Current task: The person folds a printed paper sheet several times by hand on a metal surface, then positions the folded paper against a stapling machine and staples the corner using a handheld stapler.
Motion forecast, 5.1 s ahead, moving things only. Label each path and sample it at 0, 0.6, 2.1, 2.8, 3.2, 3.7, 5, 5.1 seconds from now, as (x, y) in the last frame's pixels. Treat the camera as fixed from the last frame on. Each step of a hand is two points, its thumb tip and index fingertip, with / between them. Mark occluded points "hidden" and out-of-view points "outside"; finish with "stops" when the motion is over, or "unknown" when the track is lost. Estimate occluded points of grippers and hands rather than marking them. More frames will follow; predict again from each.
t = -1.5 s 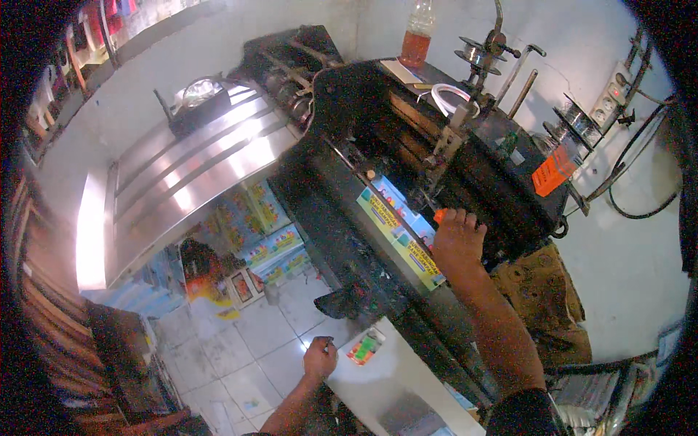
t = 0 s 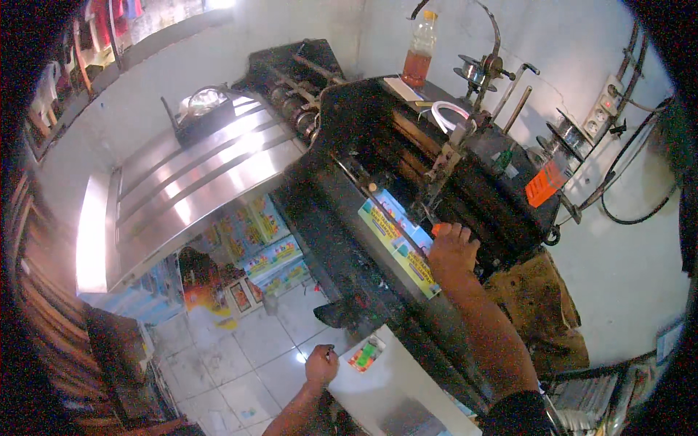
orange-handled pliers: (436, 229) (435, 231) (435, 229) (415, 241) (403, 248) (401, 240) stops
right hand: (439, 245)/(450, 232) (438, 246)/(449, 233) (441, 240)/(446, 232) (395, 294)/(399, 280) (405, 260)/(403, 244) (405, 242)/(398, 233) (406, 247)/(399, 240) (408, 245)/(401, 238)

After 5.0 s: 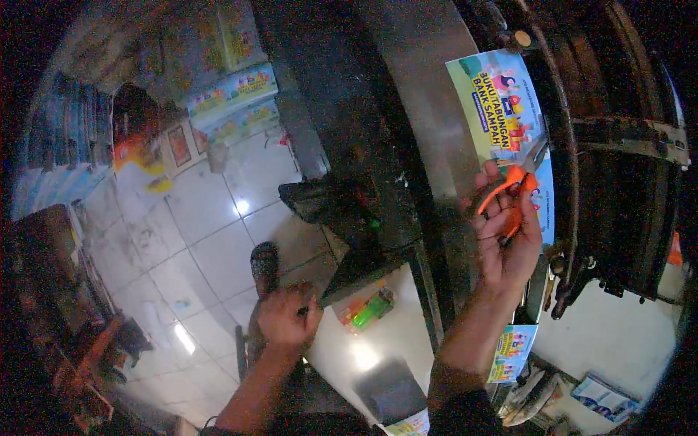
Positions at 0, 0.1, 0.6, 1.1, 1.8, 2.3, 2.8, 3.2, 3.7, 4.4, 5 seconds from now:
orange-handled pliers: (519, 180) (522, 178) (500, 170) (496, 188) (497, 189) (497, 200) (481, 175) (474, 180) (482, 181) (447, 214) (418, 362)
blue and yellow printed booklet: (509, 153) (509, 153) (509, 153) (509, 153) (509, 153) (494, 122) (459, 33) (218, 177) (173, 320) (196, 336) (179, 325)
left hand: (313, 301)/(305, 292) (314, 302)/(306, 293) (311, 302)/(304, 295) (311, 302)/(302, 296) (308, 300)/(295, 292) (471, 101)/(454, 114) (403, 0)/(393, 4) (190, 214)/(179, 196) (165, 328)/(157, 319) (191, 336)/(186, 332) (167, 323)/(164, 313)
right hand: (528, 195)/(510, 166) (533, 194)/(514, 166) (510, 177)/(490, 154) (503, 196)/(486, 177) (503, 198)/(487, 180) (508, 212)/(491, 198) (501, 188)/(476, 170) (488, 193)/(463, 174) (487, 188)/(470, 165) (429, 224)/(432, 212) (407, 380)/(416, 366)

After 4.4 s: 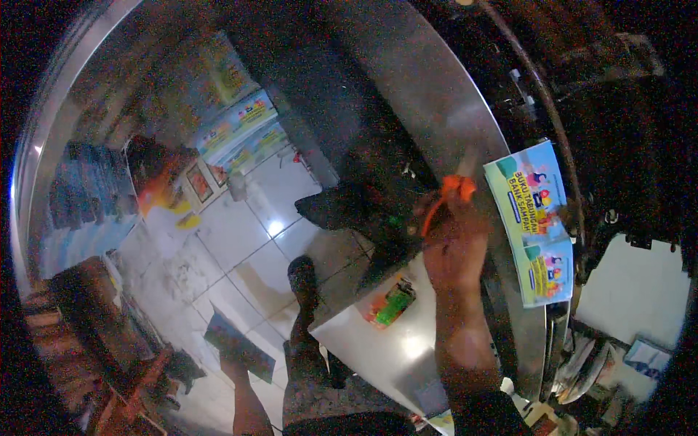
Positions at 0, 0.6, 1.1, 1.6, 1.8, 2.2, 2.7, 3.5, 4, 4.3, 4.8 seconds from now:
orange-handled pliers: (457, 189) (458, 342) (421, 341) (425, 350) (426, 354) (430, 362) stops
blue and yellow printed booklet: (240, 346) (223, 334) (186, 327) (580, 389) (585, 409) (528, 395) (513, 410) (501, 402) (489, 414) (527, 431) (584, 375)
blue and yellow printed booklet: (536, 227) (536, 227) (536, 227) (536, 227) (536, 227) (536, 227) (484, 191) (549, 313) (607, 347) outside outside
left hand: (236, 346)/(230, 343) (211, 333)/(209, 324) (153, 311)/(146, 292) (406, 395)/(421, 371) (484, 392)/(496, 354) (475, 222)/(469, 206) (425, 114)/(422, 100) (523, 271)/(516, 262) (572, 358)/(568, 336) outside outside
right hand: (440, 197)/(442, 188) (445, 357)/(453, 343) (403, 350)/(417, 340) (514, 403)/(516, 381) (538, 407)/(541, 386) outside/(534, 423) outside outside/(509, 426) outside/(494, 434) outside/(491, 426) outside/(519, 432)

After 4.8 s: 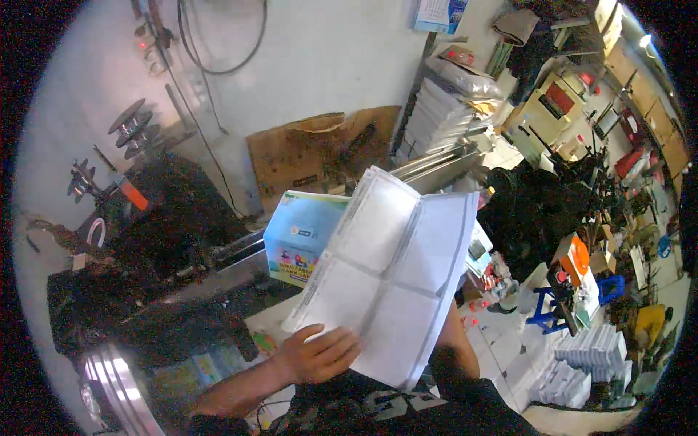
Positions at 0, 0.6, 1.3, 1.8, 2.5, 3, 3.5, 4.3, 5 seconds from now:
blue and yellow printed booklet: (303, 238) (420, 240) (457, 235) (457, 232) (460, 243) (465, 251) (469, 249) (465, 247) (281, 324)
blue and yellow printed booklet: (387, 278) (274, 207) (300, 232) (293, 237) (304, 226) stops
left hand: (344, 357)/(354, 348) (233, 247)/(237, 244) (270, 244)/(253, 233) (337, 216)/(331, 210) (275, 248)/(254, 249) (285, 263)/(263, 255) (263, 364)/(252, 367) (283, 359)/(284, 361) (236, 367)/(233, 358)
right hand: (424, 261)/(419, 247) (455, 248)/(456, 233) (490, 242)/(494, 233) (488, 240)/(491, 230) (504, 250)/(508, 234) (516, 271)/(517, 244) (514, 259)/(517, 235) (512, 248)/(517, 230) (331, 288)/(326, 269)

